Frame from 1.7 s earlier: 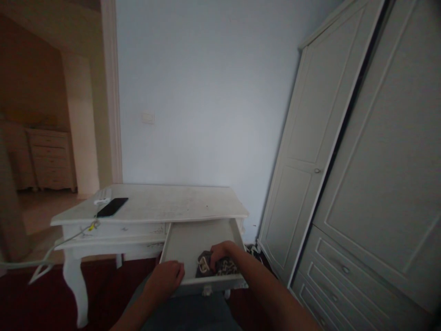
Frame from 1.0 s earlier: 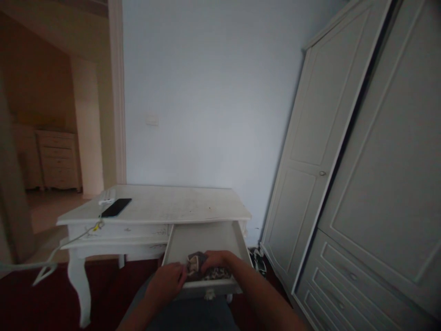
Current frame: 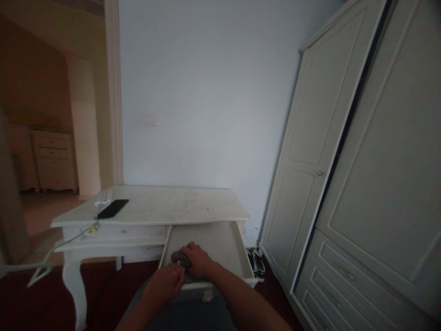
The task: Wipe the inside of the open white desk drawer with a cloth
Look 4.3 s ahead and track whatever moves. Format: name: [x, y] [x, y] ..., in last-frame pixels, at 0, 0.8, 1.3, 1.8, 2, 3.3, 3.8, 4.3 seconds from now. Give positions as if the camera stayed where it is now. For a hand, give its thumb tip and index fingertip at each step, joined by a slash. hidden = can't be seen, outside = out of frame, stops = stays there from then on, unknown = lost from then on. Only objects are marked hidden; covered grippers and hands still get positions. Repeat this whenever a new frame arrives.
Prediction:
grey leopard-print cloth: [184, 263] [193, 248] [223, 253] [220, 255] [219, 255] [183, 262] [193, 258] [195, 238]
left hand: [181, 270]/[182, 277] [181, 270]/[182, 277] [181, 269]/[181, 278] [181, 270]/[181, 277] [182, 270]/[181, 278] [183, 269]/[184, 272] [207, 270]/[198, 242] [192, 239]/[200, 230]
right hand: [181, 274]/[178, 255] [193, 257]/[194, 238] [222, 266]/[217, 237] unknown

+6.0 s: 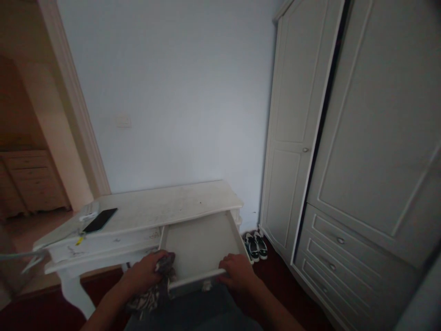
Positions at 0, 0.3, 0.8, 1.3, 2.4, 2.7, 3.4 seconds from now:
grey leopard-print cloth: [156, 285] [163, 246] [153, 287] [218, 266] [223, 261] [204, 267] [194, 265]
left hand: [158, 278]/[170, 262] [161, 246]/[165, 232] [158, 278]/[167, 264] [219, 275]/[221, 260] [225, 277]/[227, 257] [201, 284]/[206, 260] [188, 275]/[200, 260]

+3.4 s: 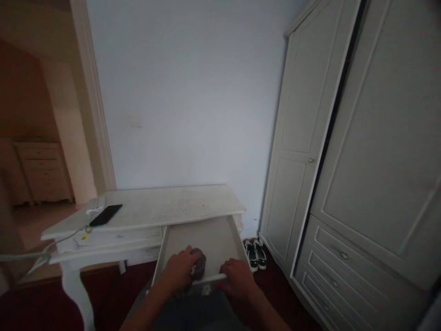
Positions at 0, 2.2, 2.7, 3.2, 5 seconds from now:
grey leopard-print cloth: [194, 267] hidden [182, 272] [174, 276] [204, 267]

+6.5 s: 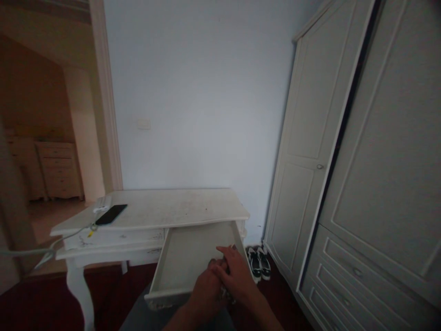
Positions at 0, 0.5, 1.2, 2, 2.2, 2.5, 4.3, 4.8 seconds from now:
grey leopard-print cloth: [220, 276] [192, 280] [223, 288] [248, 268] [245, 266] [236, 236] hidden [238, 235]
left hand: [231, 293]/[236, 261] [186, 274]/[195, 266] [183, 268]/[185, 273] [185, 271]/[181, 281] stops
right hand: [213, 267]/[214, 250] [183, 308]/[192, 266] [222, 302]/[218, 274] [250, 275]/[247, 258] [246, 266]/[244, 254] [236, 232]/[236, 224] unknown

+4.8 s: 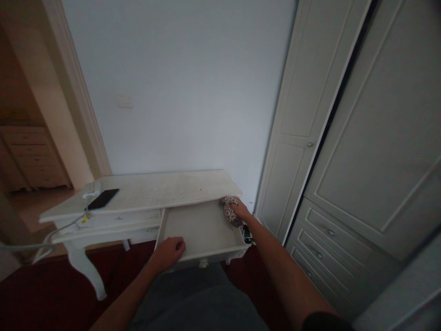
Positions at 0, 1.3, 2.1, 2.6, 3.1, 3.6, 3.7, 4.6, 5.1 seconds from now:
grey leopard-print cloth: [232, 211] [233, 215] [232, 241] [189, 251] [193, 252] [205, 249] [205, 250] [191, 251] [181, 257]
left hand: [183, 244]/[180, 252] [183, 243]/[181, 252] [185, 241]/[183, 250] [183, 232]/[185, 243] [184, 232]/[184, 243] [181, 232]/[183, 242] [182, 232]/[183, 243] [183, 236]/[182, 245] [165, 236]/[173, 232]
right hand: [231, 205]/[231, 198] [233, 210]/[232, 206] [233, 245]/[231, 234] [185, 260]/[185, 243] [190, 259]/[190, 243] [204, 255]/[203, 245] [206, 255]/[206, 244] [186, 258]/[187, 245] [175, 263]/[176, 247]

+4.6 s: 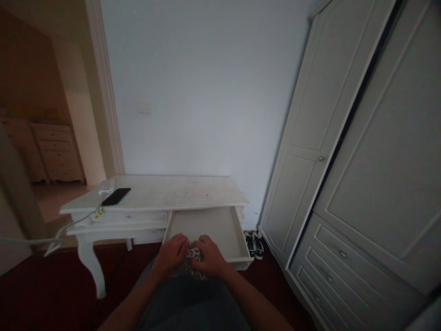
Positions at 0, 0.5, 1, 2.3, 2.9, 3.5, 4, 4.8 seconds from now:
grey leopard-print cloth: [194, 257] [185, 263] [173, 263] [177, 218] [173, 221] [164, 244] [168, 230] hidden
left hand: [189, 241]/[187, 250] [172, 239]/[179, 235] [177, 267]/[176, 235] [174, 214]/[172, 207] [173, 218]/[171, 211] [162, 240]/[164, 231] [168, 228]/[166, 220] unknown
right hand: [190, 264]/[191, 251] [178, 268]/[180, 252] [166, 260]/[164, 235] [194, 280]/[199, 260] [196, 272]/[202, 261] stops

